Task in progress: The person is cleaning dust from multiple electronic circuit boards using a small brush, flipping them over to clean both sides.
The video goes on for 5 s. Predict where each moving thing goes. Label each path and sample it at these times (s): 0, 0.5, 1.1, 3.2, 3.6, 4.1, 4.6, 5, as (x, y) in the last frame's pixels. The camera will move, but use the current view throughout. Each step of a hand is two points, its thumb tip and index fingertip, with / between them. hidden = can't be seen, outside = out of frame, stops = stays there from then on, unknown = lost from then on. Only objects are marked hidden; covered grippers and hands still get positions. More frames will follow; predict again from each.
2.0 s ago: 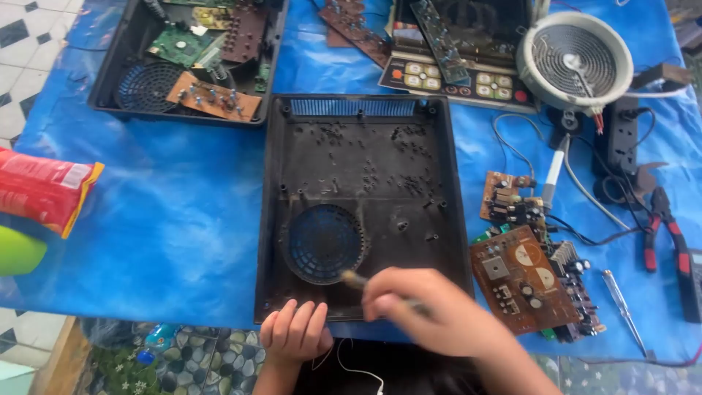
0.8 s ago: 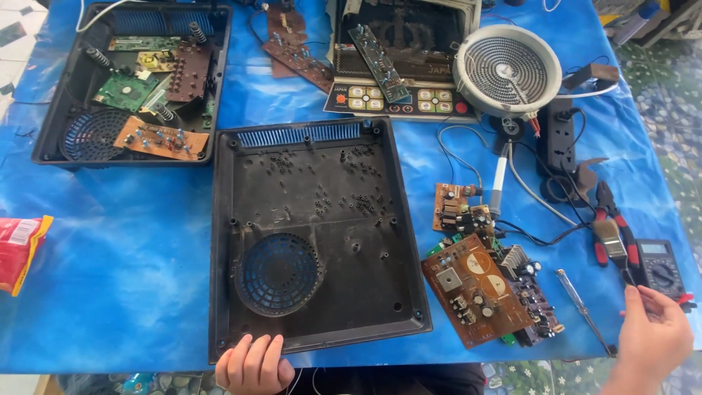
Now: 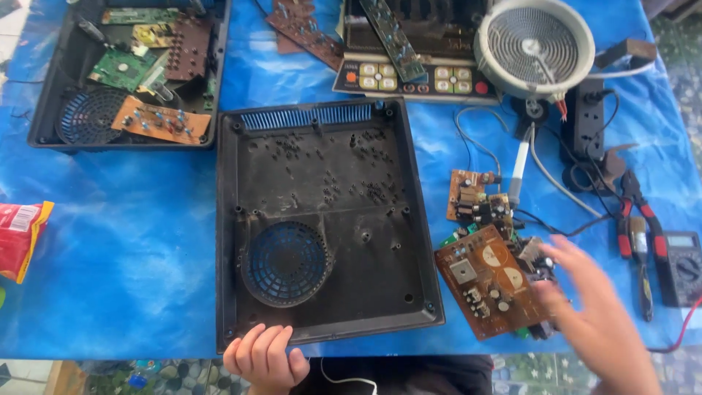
small paintbrush with black handle: (642, 267) (642, 267) (642, 267) hidden (442, 327) (413, 313) (378, 352) (370, 371)
brown circuit board with square grey rectifier and white half-circles: (490, 281) (485, 282) (494, 285) (334, 296) (330, 299) (323, 295) (327, 293) (335, 294)
left hand: (294, 349)/(289, 331) (309, 334)/(310, 333) (312, 330)/(314, 335) (276, 280)/(349, 246) (275, 282)/(350, 249) (267, 293)/(344, 252) (280, 310)/(349, 255) (301, 297)/(356, 259)
right hand: (539, 286)/(541, 249) (467, 309)/(504, 257) (495, 302)/(505, 285) unknown

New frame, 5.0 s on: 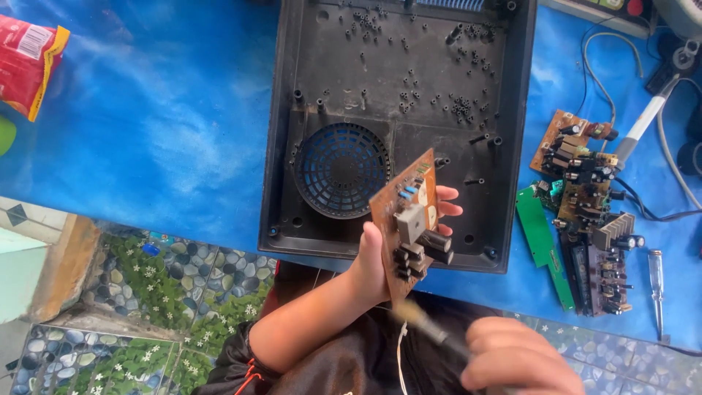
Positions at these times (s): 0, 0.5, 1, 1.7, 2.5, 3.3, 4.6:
small paintbrush with black handle: (455, 348) (491, 327) (510, 293) (444, 316) (470, 350) (530, 342) (535, 260)
brown circuit board with square grey rectifier and white half-circles: (406, 227) (411, 239) (414, 236) (404, 230) (399, 234) (410, 248) (414, 245)
left hand: (364, 222)/(436, 187) (353, 235)/(460, 206) (355, 209)/(461, 200) (343, 212)/(449, 189) (341, 219)/(444, 191) (352, 227)/(460, 208) (363, 212)/(451, 179)
right hand: (512, 380)/(473, 380) (614, 352)/(508, 377) (505, 327)/(510, 314) (461, 377)/(475, 366) (527, 367)/(493, 389) (660, 374)/(587, 366) (623, 315)/(584, 282)

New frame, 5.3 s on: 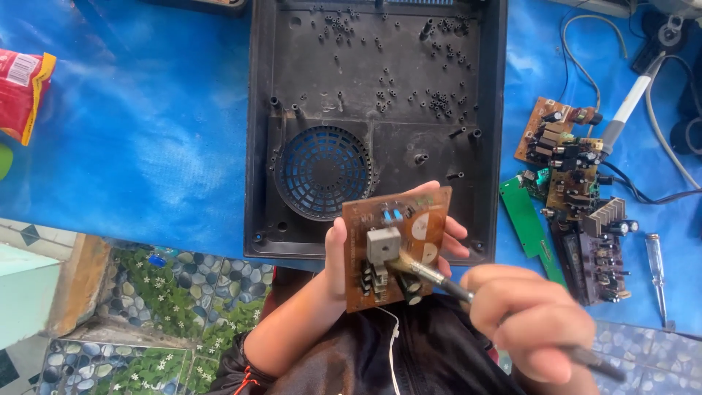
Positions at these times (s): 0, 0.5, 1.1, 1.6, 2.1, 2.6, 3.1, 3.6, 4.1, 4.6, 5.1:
small paintbrush with black handle: (483, 305) (503, 282) (536, 281) (530, 292) (447, 325) (418, 317) (423, 355) (404, 368) (432, 359) (473, 319) (459, 336)
brown circuit board with square grey rectifier and white half-circles: (393, 248) (394, 255) (396, 266) (401, 264) (398, 256) (395, 260) (386, 250) (377, 241) (371, 236) stops
left hand: (337, 213)/(436, 185) (340, 221)/(435, 190) (353, 247)/(434, 199) (365, 257)/(441, 195) (355, 250)/(428, 186) (350, 241)/(417, 179) (331, 225)/(402, 166) (312, 208)/(381, 164) (300, 201)/(366, 157) (294, 207)/(361, 158) (294, 208)/(357, 159)
right hand: (562, 369)/(498, 349) (555, 345)/(519, 345) (620, 336)/(580, 303) (620, 326)/(583, 300) (514, 391)/(489, 376) outside outside outside outside (494, 347)/(478, 342) (495, 364)/(472, 355)

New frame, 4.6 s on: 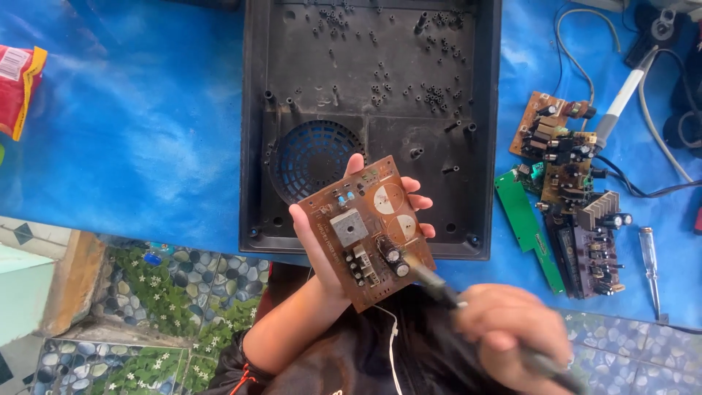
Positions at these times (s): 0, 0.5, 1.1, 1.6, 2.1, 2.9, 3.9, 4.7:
small paintbrush with black handle: (472, 313) (457, 330) (475, 330) (444, 316) (419, 308) (465, 291) (474, 261) (484, 247)
brown circuit board with square grey rectifier and white half-circles: (366, 233) (367, 232) (366, 234) (368, 233) (369, 234) (373, 239) (379, 239) (383, 248)
left hand: (293, 202)/(360, 153) (293, 203)/(356, 155) (299, 212)/(365, 158) (302, 211)/(366, 158) (303, 215)/(370, 161) (310, 221)/(380, 175) (319, 209)/(386, 171) (327, 216)/(402, 178)
right hand: (492, 339)/(476, 336) (494, 356)/(470, 348) (535, 369)/(517, 366) (495, 368)/(471, 355) (439, 369)/(433, 365) (524, 320)/(485, 332) (484, 279)/(477, 291) (523, 278)/(500, 280)

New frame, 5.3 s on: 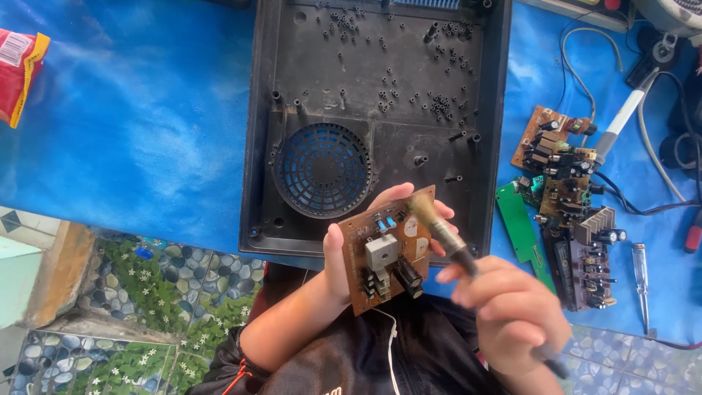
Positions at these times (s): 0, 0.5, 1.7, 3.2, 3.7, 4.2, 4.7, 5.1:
small paintbrush with black handle: (474, 271) (512, 260) (469, 283) (439, 340) (423, 328) (428, 360) (400, 320) (430, 268)
brown circuit board with square grey rectifier and white half-circles: (386, 249) (387, 251) (383, 247) (371, 238) (376, 246) stops
left hand: (334, 220)/(407, 188) (332, 222)/(411, 176) (330, 193)/(401, 160) (307, 198)/(367, 152) (314, 211)/(375, 171) (311, 214)/(374, 176) (308, 214)/(377, 182) (312, 213)/(379, 162)
right hand: (535, 337)/(485, 316) (583, 324)/(535, 292) (466, 343)/(472, 333) (463, 369)/(455, 359) (448, 380)/(444, 378) outside (402, 356)/(403, 316) (423, 285)/(407, 280)

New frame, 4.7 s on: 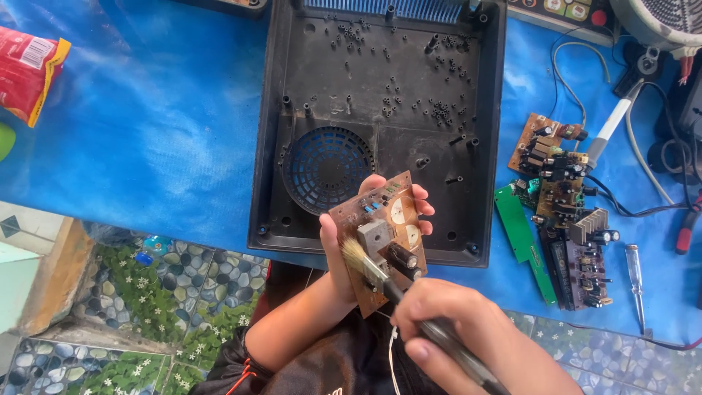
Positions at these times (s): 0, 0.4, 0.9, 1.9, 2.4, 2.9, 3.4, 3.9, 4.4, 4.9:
small paintbrush with black handle: (408, 308) (437, 258) (431, 261) (475, 234) (476, 231) (474, 249) (495, 265) (491, 236) (487, 232) (510, 233)
brown circuit board with square grey rectifier and white half-circles: (378, 242) (381, 242) (383, 242) (386, 254) (384, 249) stops
left hand: (318, 211)/(384, 182) (321, 211)/(384, 164) (327, 219)/(390, 170) (334, 234)/(394, 169) (329, 211)/(410, 165) (328, 212)/(408, 165) (328, 211)/(419, 172) (324, 205)/(416, 173) (325, 206)/(421, 180) (323, 209)/(421, 194)
right hand: (410, 344)/(412, 304) (430, 274)/(416, 269) (410, 276)/(409, 264) (458, 246)/(490, 219) (456, 226)/(474, 217) (477, 257)/(486, 246) (550, 297)/(532, 276) (539, 252)/(517, 240) (536, 245)/(514, 232) (565, 253)/(547, 234)

